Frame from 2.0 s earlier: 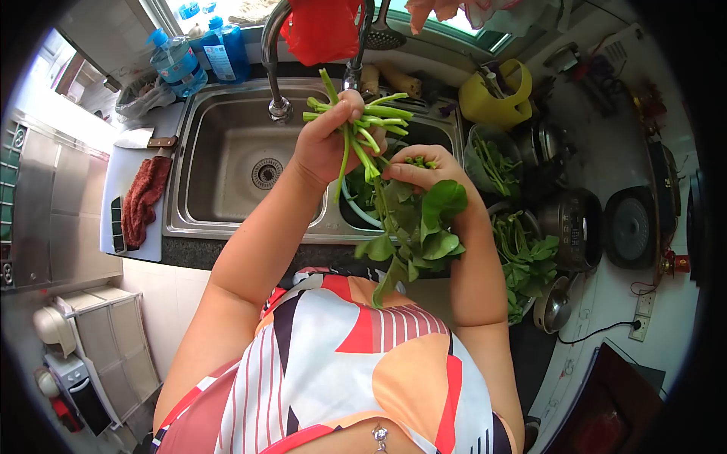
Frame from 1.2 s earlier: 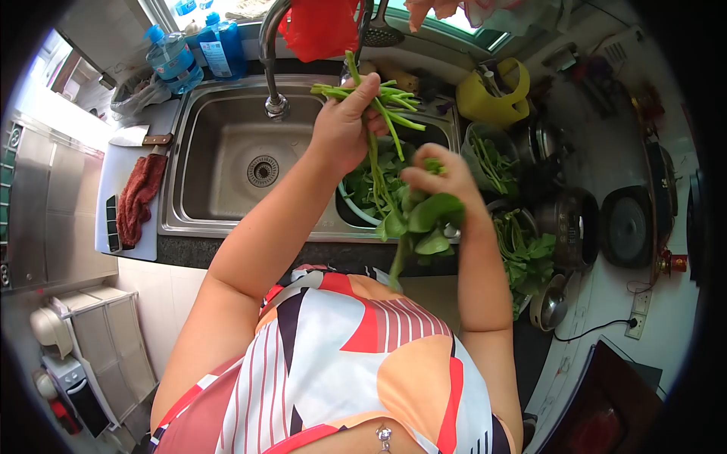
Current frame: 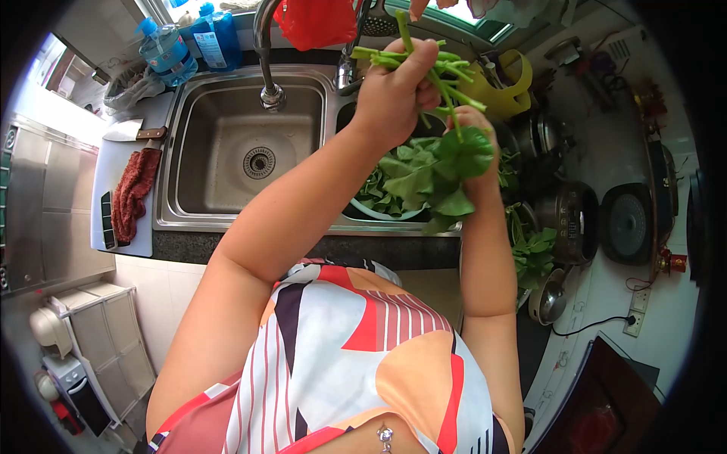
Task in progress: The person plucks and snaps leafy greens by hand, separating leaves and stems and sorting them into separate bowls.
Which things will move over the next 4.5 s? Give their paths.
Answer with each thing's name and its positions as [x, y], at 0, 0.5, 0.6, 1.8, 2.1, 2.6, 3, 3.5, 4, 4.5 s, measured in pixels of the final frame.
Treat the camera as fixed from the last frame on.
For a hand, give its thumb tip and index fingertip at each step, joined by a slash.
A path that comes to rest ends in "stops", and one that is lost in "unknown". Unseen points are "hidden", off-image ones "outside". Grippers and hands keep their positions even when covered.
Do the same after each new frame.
bunch of bare green stems: [420, 66] [368, 79] [367, 88] [491, 149] stops
handful of plucked green leaves: [441, 168] [512, 188] [509, 186] [484, 253] [484, 255] [482, 243] [481, 244] [456, 180] [399, 172] [383, 166]
left hand: [426, 43]/[424, 56] [355, 52]/[364, 66] [354, 62]/[363, 75] [405, 177]/[407, 175] [400, 162]/[398, 157] [351, 156]/[358, 148] [380, 201]/[394, 185] [414, 132]/[418, 125] [382, 162]/[396, 142] [375, 204]/[387, 171]
right hand: [462, 114]/[456, 113] [550, 151]/[541, 152] [543, 150]/[535, 153] [528, 216]/[522, 217] [532, 219]/[526, 221] [532, 205]/[525, 206] [531, 203]/[524, 205] [503, 175]/[493, 163] [429, 153]/[422, 150] [392, 178]/[395, 158]

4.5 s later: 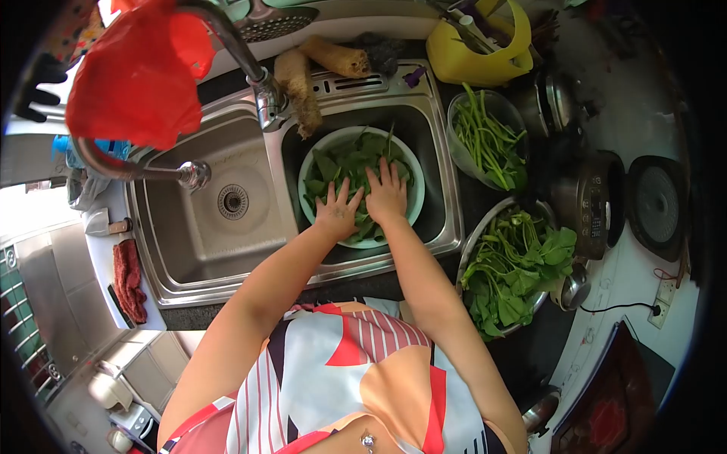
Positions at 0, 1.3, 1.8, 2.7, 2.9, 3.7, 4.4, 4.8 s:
leafy green stalks: hidden [531, 264] [595, 326] [304, 273] [343, 253] [324, 298] [296, 285] [301, 267]
small handful of plucked green leaves: hidden hidden hidden hidden hidden hidden [436, 334] [376, 306]
left hand: [356, 230]/[362, 187] [384, 271]/[392, 243] [480, 345]/[507, 282] [281, 274]/[311, 233] [280, 273]/[303, 236] [288, 289]/[289, 281] [306, 288]/[307, 279] [310, 274]/[305, 262]
right hand: [371, 192]/[370, 166] [487, 278]/[493, 268] [582, 315]/[604, 318] [345, 284]/[341, 249] [397, 265]/[405, 243] [568, 265]/[568, 249] [325, 287]/[328, 280] [368, 240]/[367, 248]

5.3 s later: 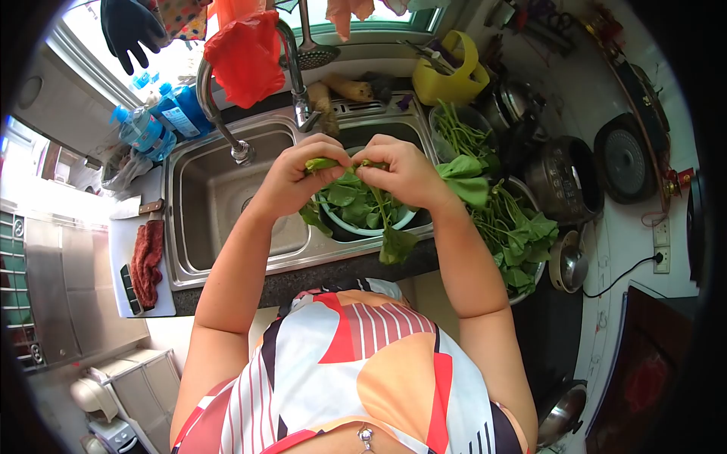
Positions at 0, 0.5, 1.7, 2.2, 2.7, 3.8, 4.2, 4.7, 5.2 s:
leafy green stalks: [338, 166] [342, 176] [339, 173] [335, 168] [335, 163] [340, 156] [338, 151] [311, 142] [297, 145]
small handful of plucked green leaves: [454, 182] [410, 206] [415, 242] [391, 241] [425, 220] [405, 235] [384, 231] [379, 186] [416, 198]
left hand: [340, 173]/[345, 165] [343, 180]/[348, 171] [337, 163]/[340, 162] [350, 156]/[349, 155] [329, 147]/[334, 147] [340, 143]/[343, 144] [330, 144]/[336, 143] [294, 132]/[303, 132] [275, 131]/[289, 133]
right hand: [361, 177]/[356, 164] [372, 173]/[365, 176] [375, 188]/[370, 183] [349, 192]/[348, 195] [437, 132]/[439, 139] [374, 178]/[372, 179] [386, 151]/[379, 160] [339, 203]/[347, 196] [443, 138]/[433, 145]

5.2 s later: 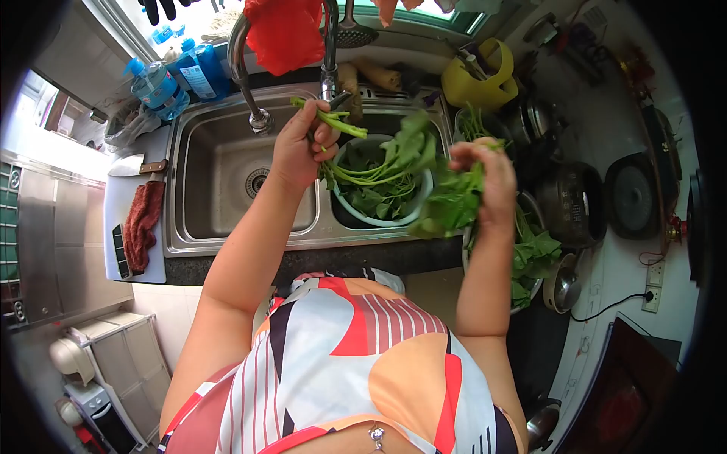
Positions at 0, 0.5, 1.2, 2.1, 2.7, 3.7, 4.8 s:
leafy green stalks: [329, 123] [364, 147] [353, 126] [398, 185] [372, 138] [351, 152] [490, 146]
small handful of plucked green leaves: [452, 199] [411, 206] [432, 200] [440, 158] [443, 141] [390, 179] [390, 179]
left hand: [309, 104]/[324, 108] [353, 120]/[366, 136] [334, 106]/[347, 112] [416, 188]/[410, 180] [392, 122]/[390, 124] [358, 129]/[358, 129] [463, 136]/[459, 124]
right hand: [482, 144]/[471, 149] [371, 190]/[367, 181] [366, 179]/[368, 171] [471, 164]/[461, 154] [480, 129]/[475, 131] [420, 169]/[421, 149] [528, 253]/[527, 246]

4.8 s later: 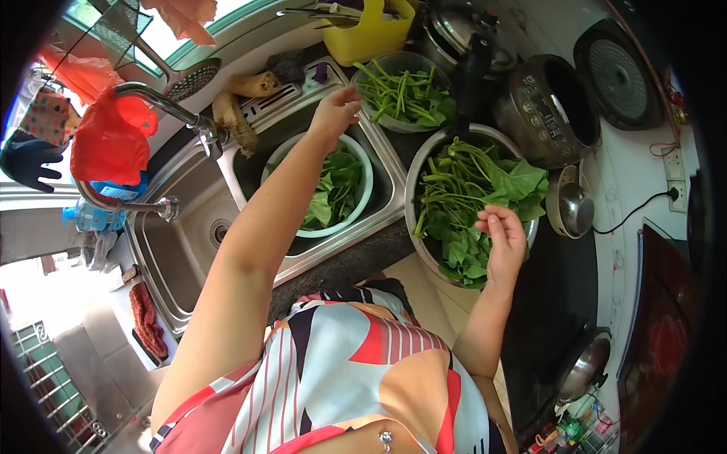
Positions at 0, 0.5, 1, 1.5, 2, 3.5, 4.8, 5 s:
large bunch of leafy greens: [468, 210] [468, 210] [468, 210] [468, 210] [468, 210] [468, 210] [498, 197] [561, 203]
small bunch of leafy greens: [505, 184] [505, 184] [518, 205] [509, 187] [519, 216] [495, 211] [296, 232] [303, 222]
left hand: [358, 103]/[353, 89] [388, 163]/[395, 150] [359, 183]/[365, 170] [349, 211]/[354, 197] [327, 210]/[333, 198] [426, 258]/[416, 190] [242, 184]/[257, 176] [251, 168]/[271, 153]
right hand: [493, 216]/[489, 206] [453, 198]/[456, 174] [514, 177]/[517, 171] [470, 199]/[474, 168] [507, 186]/[514, 183] [471, 183]/[484, 150] [502, 180]/[518, 157] [562, 197]/[565, 175]

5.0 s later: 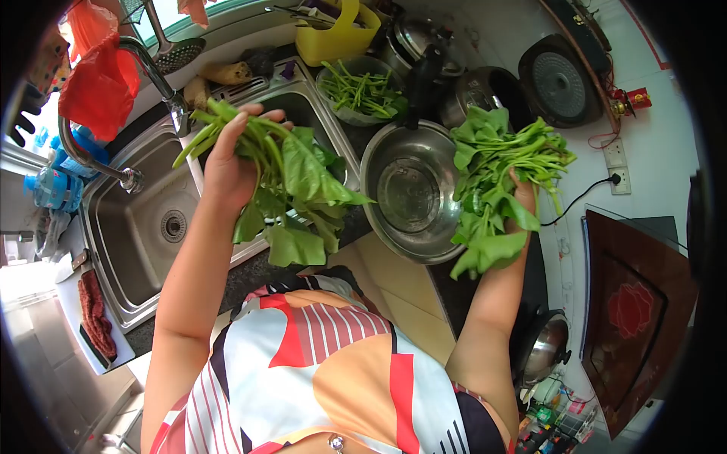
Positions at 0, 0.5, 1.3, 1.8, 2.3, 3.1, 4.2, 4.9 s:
large bunch of leafy greens: [502, 182] [469, 189] [452, 190] [469, 186] [410, 174] [395, 174] stops
small bunch of leafy greens: [278, 170] [427, 167] hidden hidden hidden hidden hidden hidden
thick leafy green stalk: hidden hidden [429, 165] [398, 114] [295, 103] [222, 179] [197, 185] [186, 187]
left hand: [240, 117]/[258, 108] [482, 134]/[472, 107] [462, 154]/[462, 139] [406, 86]/[408, 84] [270, 68]/[272, 69] [212, 137]/[215, 130] [192, 150]/[191, 150] [178, 143]/[177, 150]
right hand: [502, 172]/[505, 157] [462, 160]/[476, 135] [461, 172]/[464, 155] [492, 159]/[481, 151] [391, 155]/[422, 130] [237, 156]/[236, 148] [220, 128]/[217, 137] [213, 159]/[214, 164]

